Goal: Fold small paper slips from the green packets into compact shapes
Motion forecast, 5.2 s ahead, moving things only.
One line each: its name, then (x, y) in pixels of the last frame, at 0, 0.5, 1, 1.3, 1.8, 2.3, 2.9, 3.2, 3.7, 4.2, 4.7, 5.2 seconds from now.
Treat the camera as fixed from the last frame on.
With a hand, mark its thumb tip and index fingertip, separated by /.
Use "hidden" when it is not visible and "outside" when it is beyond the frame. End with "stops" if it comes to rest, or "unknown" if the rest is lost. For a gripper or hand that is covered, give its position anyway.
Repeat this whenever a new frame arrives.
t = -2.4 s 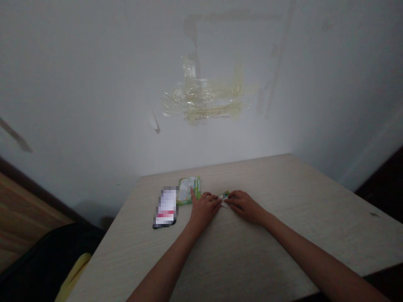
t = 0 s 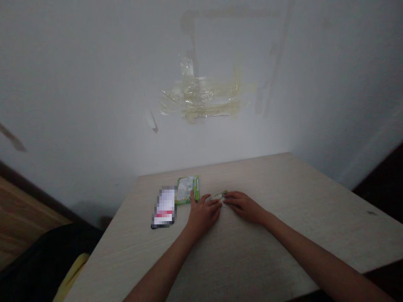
small green and white paper slip: (219, 199) (221, 199) (221, 199) (221, 199) (221, 199) (222, 199) (221, 200) (224, 203) (223, 208) stops

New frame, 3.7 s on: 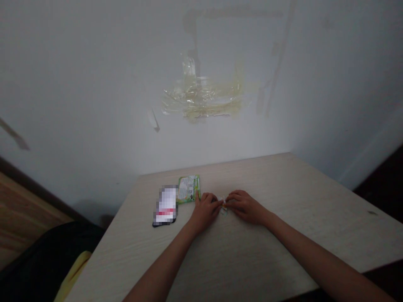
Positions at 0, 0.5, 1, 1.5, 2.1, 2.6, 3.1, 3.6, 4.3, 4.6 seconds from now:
right hand: (233, 209)/(224, 207) (233, 207)/(226, 205) (233, 209)/(224, 205) (231, 210)/(222, 206) (231, 210)/(222, 206) (232, 201)/(226, 198) (231, 202)/(225, 199) stops

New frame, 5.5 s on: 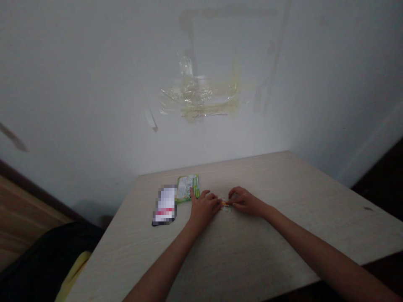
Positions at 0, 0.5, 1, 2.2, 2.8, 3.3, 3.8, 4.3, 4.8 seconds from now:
right hand: (232, 205)/(226, 206) (235, 210)/(231, 212) (238, 211)/(230, 211) (231, 207)/(224, 206) (229, 206)/(224, 205) (228, 202)/(223, 201) (225, 196)/(221, 195) (226, 195)/(221, 193) (226, 202)/(220, 200)

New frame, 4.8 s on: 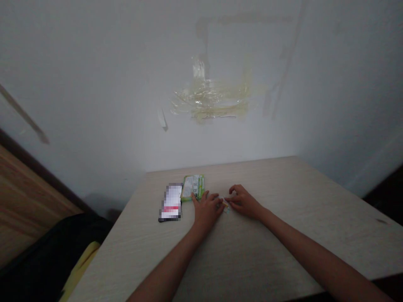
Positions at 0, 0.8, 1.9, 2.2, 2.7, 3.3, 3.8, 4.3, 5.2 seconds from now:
right hand: (230, 204)/(225, 202) (236, 215)/(230, 216) (234, 211)/(230, 211) (233, 207)/(230, 208) (230, 201)/(228, 200) (229, 197)/(227, 196) (230, 197)/(226, 196) (229, 200)/(225, 199) (233, 211)/(231, 214)

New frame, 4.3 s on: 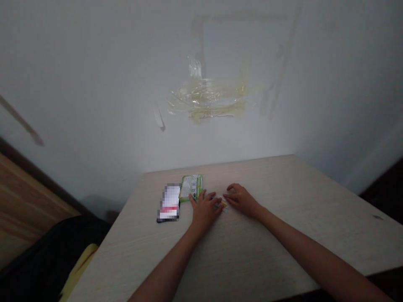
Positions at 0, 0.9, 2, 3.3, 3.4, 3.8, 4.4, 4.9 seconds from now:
right hand: (227, 199)/(224, 198) (231, 210)/(229, 213) (234, 207)/(232, 206) (232, 209)/(229, 205) (232, 208)/(229, 204) (232, 206)/(230, 204) (230, 202)/(230, 202) (230, 202)/(232, 200)

